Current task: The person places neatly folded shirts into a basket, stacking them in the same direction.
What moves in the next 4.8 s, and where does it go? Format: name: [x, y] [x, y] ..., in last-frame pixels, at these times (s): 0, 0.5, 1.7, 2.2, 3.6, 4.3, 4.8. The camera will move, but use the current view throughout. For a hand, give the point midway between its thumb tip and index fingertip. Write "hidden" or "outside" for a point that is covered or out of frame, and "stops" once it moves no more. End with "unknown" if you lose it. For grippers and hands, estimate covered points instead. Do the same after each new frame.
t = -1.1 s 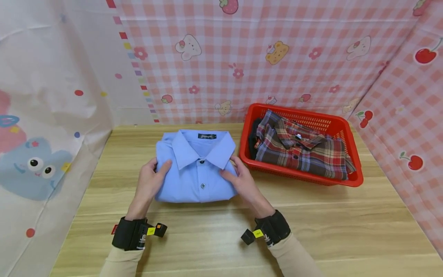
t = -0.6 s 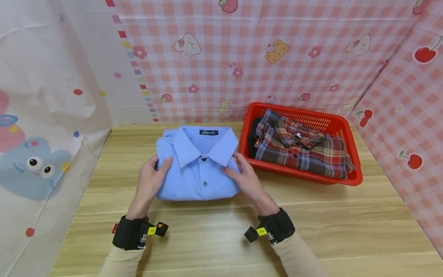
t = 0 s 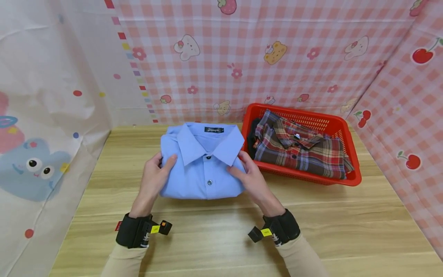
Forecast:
folded light blue shirt: [203, 162] [212, 158] [232, 152] [242, 150] [266, 147] [283, 142] [292, 140]
left hand: [175, 153] [184, 150] [204, 145] [213, 143] [236, 143] [250, 135] [257, 131]
right hand: [228, 158] [238, 155] [259, 151] [268, 149] [291, 146] [309, 142] [315, 140]

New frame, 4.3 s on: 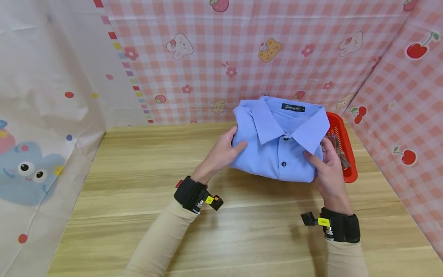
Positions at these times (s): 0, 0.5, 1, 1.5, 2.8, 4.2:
folded light blue shirt: [279, 140] [287, 138] [298, 132] [301, 130] [297, 141] [298, 142]
left hand: [245, 134] [252, 130] [259, 125] [260, 123] [254, 132] [246, 154]
right hand: [304, 140] [311, 138] [319, 135] [324, 131] [327, 141] [336, 161]

